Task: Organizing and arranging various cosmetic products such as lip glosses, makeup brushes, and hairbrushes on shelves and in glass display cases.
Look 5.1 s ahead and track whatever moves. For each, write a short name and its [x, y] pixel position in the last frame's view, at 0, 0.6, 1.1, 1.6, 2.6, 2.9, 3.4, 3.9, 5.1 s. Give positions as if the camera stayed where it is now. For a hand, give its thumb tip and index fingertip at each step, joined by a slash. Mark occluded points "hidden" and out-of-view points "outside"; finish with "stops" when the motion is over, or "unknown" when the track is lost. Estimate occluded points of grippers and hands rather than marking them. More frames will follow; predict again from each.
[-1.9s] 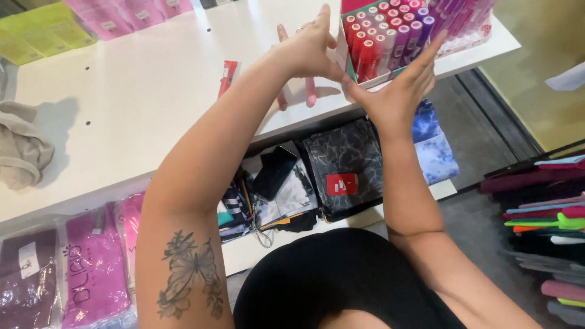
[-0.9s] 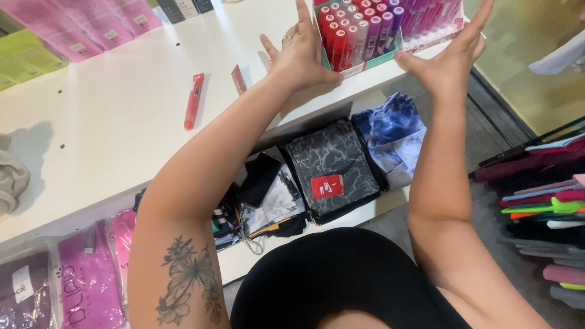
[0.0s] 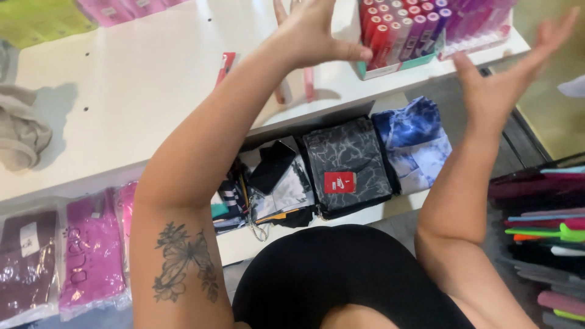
coral red lip gloss tube: [225, 68] [225, 68] [225, 68] [225, 68] [225, 87] [224, 97] [241, 103] [253, 106] [268, 93]
brown lip gloss tube: [281, 90] [264, 77] [274, 76] [277, 75] [285, 80] stops
light pink lip gloss tube: [309, 82] [303, 74] [308, 70] [308, 71] [305, 76] stops
left hand: [365, 56]/outside [286, 107]/[289, 94] [302, 105]/[296, 102] [304, 103]/[297, 102] [207, 108]/[229, 98] [221, 104]/[238, 108] [233, 95]/[244, 102] [250, 90]/[258, 91] [291, 107]/[290, 108]
right hand: [451, 55]/[560, 20] [313, 100]/[306, 87] [310, 99]/[309, 84] [312, 101]/[308, 84] [309, 103]/[306, 86] [311, 105]/[309, 86] [312, 107]/[312, 82] [312, 107]/[312, 81] [311, 103]/[310, 90]

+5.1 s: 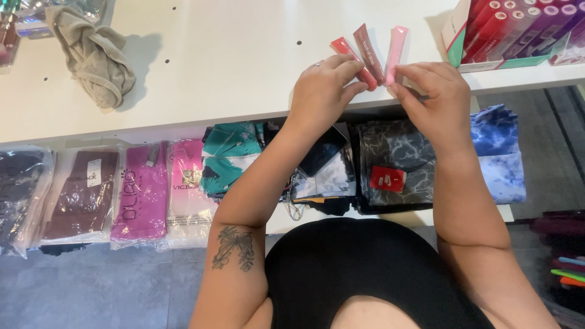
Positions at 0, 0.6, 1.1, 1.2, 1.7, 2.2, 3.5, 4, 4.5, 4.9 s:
beige cleaning cloth: [94, 59] [94, 59] [94, 59] [94, 59] [94, 59] [94, 59] outside outside outside outside
left hand: [368, 84]/[366, 85] [379, 84]/[372, 60] [377, 83]/[378, 48] [379, 84]/[378, 45] [376, 86]/[376, 41] [375, 86]/[365, 38] outside outside outside outside
right hand: [391, 82]/[393, 69] [388, 80]/[390, 68] [390, 78]/[391, 69] [390, 79]/[391, 69] [390, 81]/[392, 68] [418, 89]/[429, 73] unknown

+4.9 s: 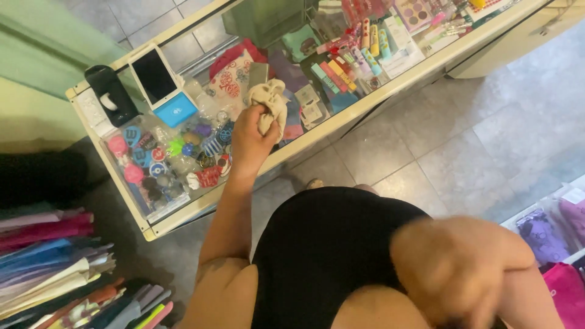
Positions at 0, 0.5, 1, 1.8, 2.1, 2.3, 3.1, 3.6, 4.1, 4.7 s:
beige cleaning cloth: [269, 104] [270, 93] [271, 93] [297, 76] [290, 88] [285, 82] [286, 67] [281, 76] hidden hidden
slim yellow cosmetic box: [343, 75] [343, 75] [333, 72] [316, 77] [310, 79] [305, 81] [323, 45] [386, 104] [560, 253] outside
slim pink cosmetic box: [334, 77] [334, 77] [325, 77] [313, 85] [309, 88] [305, 90] [324, 55] [375, 107] [544, 240] outside
slim teal cosmetic box: [324, 79] [324, 79] [318, 82] [311, 95] [308, 100] [306, 101] [317, 61] [368, 110] [554, 235] outside
left hand: [276, 120]/[267, 109] [284, 115]/[272, 100] [290, 112]/[274, 101] [307, 75]/[297, 64] [301, 62]/[291, 63] [295, 62]/[288, 62] [299, 77]/[282, 52] [388, 113]/[381, 111] [558, 259]/[556, 257] outside
right hand: [387, 282]/[379, 250] [321, 98]/[334, 74] [321, 99]/[342, 72] [300, 105]/[307, 74] [301, 110]/[301, 76] [300, 109]/[300, 73] [306, 81]/[316, 48] [370, 132]/[400, 99] [551, 265]/[575, 257] outside

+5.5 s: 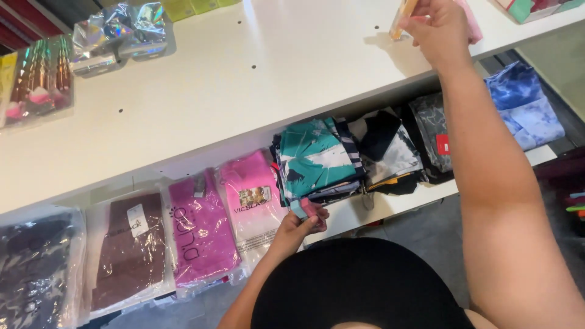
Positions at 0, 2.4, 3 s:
slim pink cosmetic box: [313, 214] [381, 24] [380, 25]
slim teal cosmetic box: [299, 210] [360, 26] [366, 29]
left hand: [317, 216]/[322, 206] [375, 43]/[361, 28] [355, 51]/[353, 25]
right hand: [403, 17]/[403, 14] [395, 12]/[421, 6] [391, 10]/outside

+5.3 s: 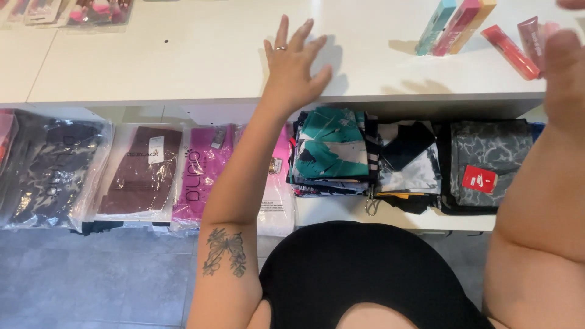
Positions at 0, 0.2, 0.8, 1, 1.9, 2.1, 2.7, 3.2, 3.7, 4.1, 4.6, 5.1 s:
left hand: [330, 66]/[327, 37] [358, 86]/[345, 52] [307, 159]/[311, 172] [326, 244]/[328, 258] outside outside outside outside outside outside outside outside
right hand: [553, 39]/[560, 6] [511, 104]/[512, 73] [532, 188]/[516, 196] [436, 206]/[435, 211] outside outside outside outside outside outside outside outside

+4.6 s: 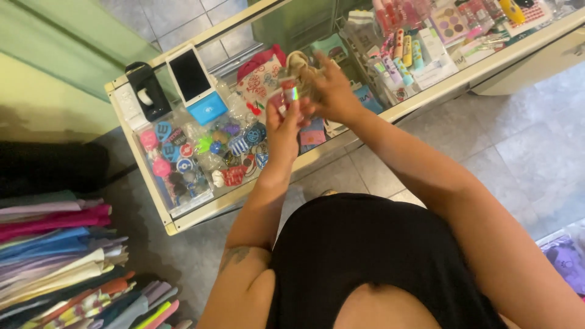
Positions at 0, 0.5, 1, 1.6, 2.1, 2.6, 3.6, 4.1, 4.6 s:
beige cleaning cloth: [300, 69] [301, 114] [339, 69] [327, 98] [328, 97] [328, 97] hidden hidden hidden
small mauve lip gloss tube: [281, 106] [287, 118] [292, 130] [276, 134] [279, 132] [303, 131] outside outside outside
small red tube with holographic label: [291, 93] [300, 110] [309, 125] [293, 125] [294, 124] [321, 127] outside outside outside
pale green lip gloss tube: [384, 75] [384, 75] [384, 75] [384, 75] [373, 73] [429, 78] outside outside hidden
left hand: [295, 101]/[287, 95] [311, 128]/[303, 115] [309, 133]/[303, 129] [294, 133]/[288, 129] [298, 132]/[292, 129] [322, 134]/[314, 129] outside outside outside
right hand: [297, 109]/[297, 65] [294, 128]/[297, 106] [338, 76]/[348, 54] [342, 98]/[358, 117] [369, 90]/[379, 84] [429, 73]/[422, 84] outside outside outside

